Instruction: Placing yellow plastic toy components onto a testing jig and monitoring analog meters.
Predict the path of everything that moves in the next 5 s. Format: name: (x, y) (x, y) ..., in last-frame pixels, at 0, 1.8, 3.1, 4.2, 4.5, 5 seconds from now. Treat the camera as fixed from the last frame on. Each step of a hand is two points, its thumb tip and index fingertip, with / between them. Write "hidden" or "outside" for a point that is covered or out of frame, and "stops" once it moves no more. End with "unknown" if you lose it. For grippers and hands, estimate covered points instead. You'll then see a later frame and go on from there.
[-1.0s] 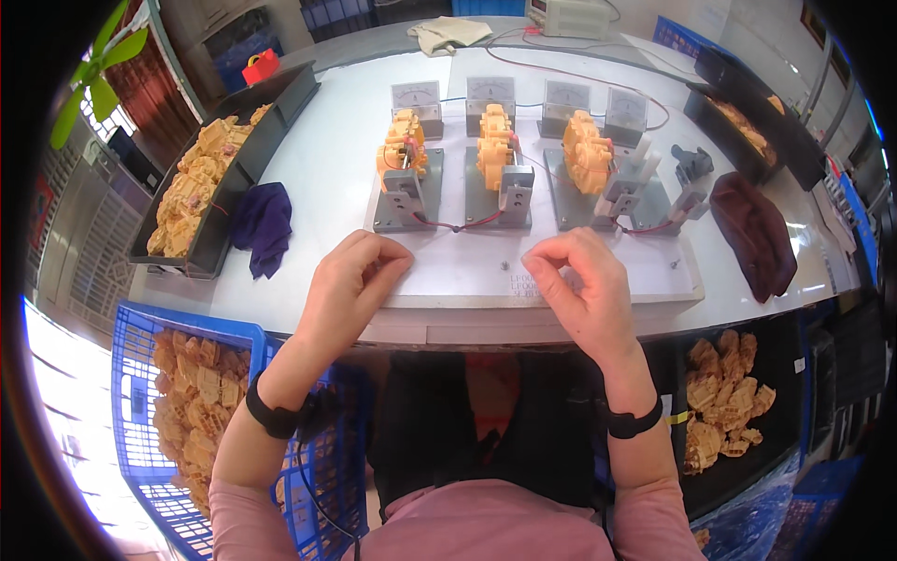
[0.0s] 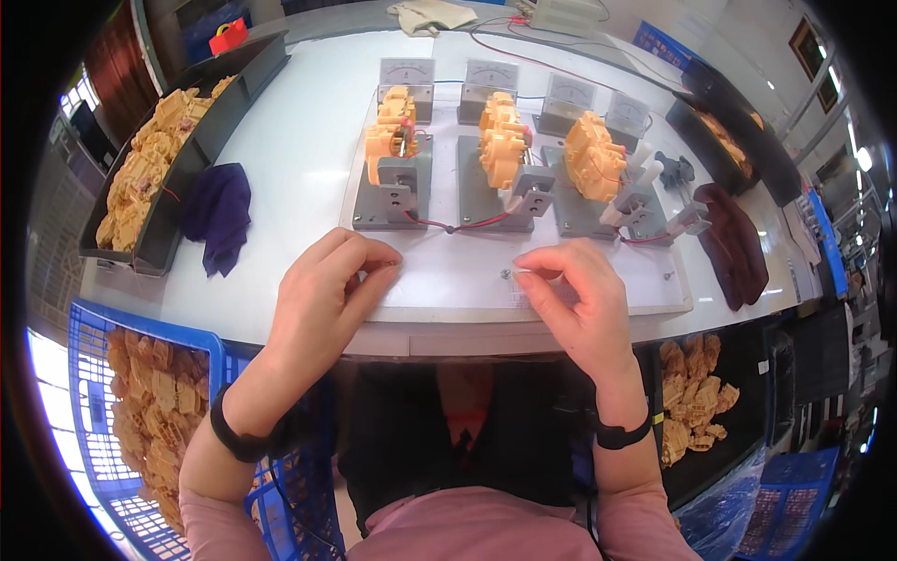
right hand: (522, 277)/(527, 268) (514, 280)/(517, 268) (511, 277)/(514, 270) (516, 271)/(519, 265) (628, 266)/(631, 252) (606, 282)/(606, 271)

